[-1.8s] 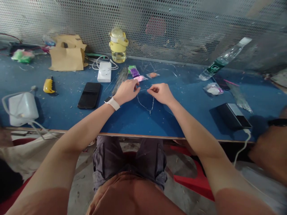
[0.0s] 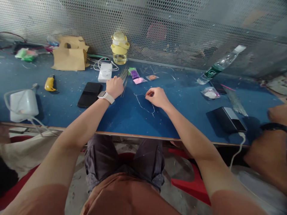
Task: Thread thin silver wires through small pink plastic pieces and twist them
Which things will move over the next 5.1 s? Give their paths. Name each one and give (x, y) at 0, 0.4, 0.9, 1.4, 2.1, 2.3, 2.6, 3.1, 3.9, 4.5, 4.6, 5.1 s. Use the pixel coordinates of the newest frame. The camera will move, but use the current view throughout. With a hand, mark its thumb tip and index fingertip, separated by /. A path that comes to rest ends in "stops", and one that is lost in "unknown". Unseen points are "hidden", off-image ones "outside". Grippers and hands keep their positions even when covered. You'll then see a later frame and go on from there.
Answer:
twisted silver wire loop: (152, 112) (152, 109) (151, 108) (152, 106) (153, 66) (153, 66) (149, 68) (138, 66) (141, 76) (143, 73) (143, 73) (140, 74)
long straight silver wire: hidden hidden (124, 80) (141, 79) (150, 90) (151, 90) (152, 94) (164, 77) (171, 74) (176, 74) stops
left hand: (120, 84)/(120, 84) (119, 83)/(119, 83) (120, 83)/(123, 82) (133, 77)/(138, 76) (139, 87)/(141, 88) (141, 91)/(144, 89) (145, 97)/(145, 97) (145, 87)/(143, 88) (145, 89)/(144, 89) (144, 90)/(146, 88) (143, 89)/(145, 88) (144, 84)/(143, 87)
right hand: (146, 97)/(146, 97) (148, 92)/(148, 93) (147, 90)/(147, 90) (149, 88)/(148, 86) (158, 75)/(158, 77) (160, 75)/(159, 77) (158, 76)/(157, 77) (148, 88)/(151, 89) (159, 77)/(161, 82) (147, 84)/(150, 85) (147, 84)/(150, 85) (150, 82)/(152, 82)

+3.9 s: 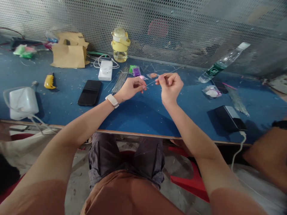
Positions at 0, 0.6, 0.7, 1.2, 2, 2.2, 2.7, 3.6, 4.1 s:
twisted silver wire loop: (143, 74) (144, 71) (144, 71) (141, 72) (138, 70) stops
long straight silver wire: (173, 72) (178, 72) (178, 72) (180, 72) (175, 79) (176, 79) (174, 87) (174, 83) (173, 87)
left hand: (146, 87)/(145, 87) (145, 88)/(147, 87) (145, 88)/(147, 87) (145, 82)/(144, 86) (139, 77)/(138, 85) (140, 77)/(138, 82) (135, 76)/(135, 82) (141, 81)/(141, 84) (142, 82)/(146, 85)
right hand: (161, 75)/(163, 80) (148, 83)/(151, 83) (149, 82)/(151, 83) (151, 80)/(153, 80) (149, 83)/(146, 82) (151, 81)/(148, 80) (145, 85)/(141, 87) (152, 80)/(147, 81) (149, 82)/(146, 82)

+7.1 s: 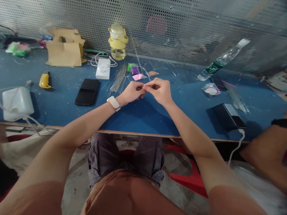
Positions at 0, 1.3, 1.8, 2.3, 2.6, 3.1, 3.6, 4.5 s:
twisted silver wire loop: (140, 67) (137, 65) (138, 63) (137, 63) (138, 61) (136, 66) (137, 68) (137, 68)
long straight silver wire: (138, 59) (132, 64) (136, 53) (130, 55) (131, 60) (133, 43) (174, 75) (145, 43)
left hand: (146, 90)/(145, 94) (151, 82)/(149, 85) (147, 82)/(146, 84) (148, 78)/(143, 81) (149, 78)/(143, 82) (148, 79)/(138, 87) (150, 82)/(143, 86) (149, 80)/(141, 86)
right hand: (141, 87)/(144, 88) (151, 80)/(152, 79) (146, 82)/(146, 81) (144, 85)/(144, 81) (144, 82)/(145, 80) (141, 86)/(144, 84) (141, 83)/(144, 83) (142, 83)/(144, 79)

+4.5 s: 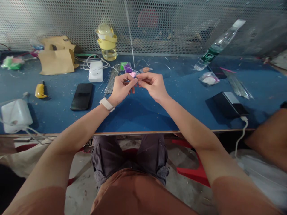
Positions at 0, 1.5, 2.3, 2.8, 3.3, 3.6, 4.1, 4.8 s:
twisted silver wire loop: (127, 67) (130, 58) (131, 56) (130, 54) (130, 57) (130, 57) (129, 58) (131, 54)
long straight silver wire: (131, 41) (132, 36) (136, 36) (137, 37) (125, 40) (122, 41) (123, 45) (129, 39)
left hand: (141, 78)/(134, 85) (141, 75)/(135, 82) (140, 75)/(136, 82) (140, 75)/(135, 82) (139, 73)/(135, 84) (139, 72)/(135, 82) (139, 74)/(135, 85) (137, 76)/(135, 82)
right hand: (134, 81)/(136, 77) (136, 78)/(140, 71) (137, 80)/(138, 79) (136, 83)/(138, 78) (134, 84)/(136, 81) (136, 82)/(137, 83) (134, 86)/(137, 85) (135, 84)/(136, 82)

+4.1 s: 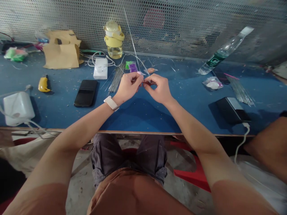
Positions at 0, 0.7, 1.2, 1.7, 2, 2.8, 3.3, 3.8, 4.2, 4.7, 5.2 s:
twisted silver wire loop: (137, 57) (139, 53) (141, 54) (137, 61) (139, 62) (146, 59) (143, 55) (138, 54) (137, 56) (140, 55) (137, 56)
long straight silver wire: (133, 43) (139, 38) (144, 39) (130, 51) (133, 54) (134, 71) (132, 72) (129, 39) (128, 44) (141, 49) (127, 38)
right hand: (140, 86)/(143, 85) (141, 84)/(142, 82) (142, 79)/(143, 83) (141, 80)/(145, 81) (142, 81)/(146, 82) (144, 74)/(144, 79) (142, 81)/(141, 82) (143, 80)/(143, 81) (144, 79)/(145, 80) (142, 78)/(143, 81) (142, 77)/(145, 81)

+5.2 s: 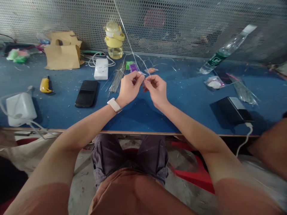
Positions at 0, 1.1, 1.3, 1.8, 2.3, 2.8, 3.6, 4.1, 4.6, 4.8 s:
twisted silver wire loop: (138, 56) (135, 58) (136, 58) (134, 60) (134, 59) (133, 59) (135, 56) (138, 58) (139, 55) (140, 50)
long straight silver wire: (127, 38) (143, 74) (143, 75) (144, 75) (144, 75) (145, 75) (144, 74) (142, 73) (132, 63) (131, 51)
left hand: (146, 73)/(141, 83) (148, 72)/(143, 82) (148, 72)/(145, 81) (149, 71)/(145, 82) (148, 76)/(144, 84) (152, 76)/(143, 85) (150, 73)/(142, 81) (147, 73)/(143, 78) stops
right hand: (143, 77)/(146, 82) (149, 78)/(148, 78) (152, 74)/(149, 77) (151, 69)/(152, 79) (148, 71)/(149, 78) (147, 75)/(151, 79) (147, 76)/(150, 77) (149, 72)/(151, 77) (146, 75)/(149, 79) (146, 75)/(148, 79)

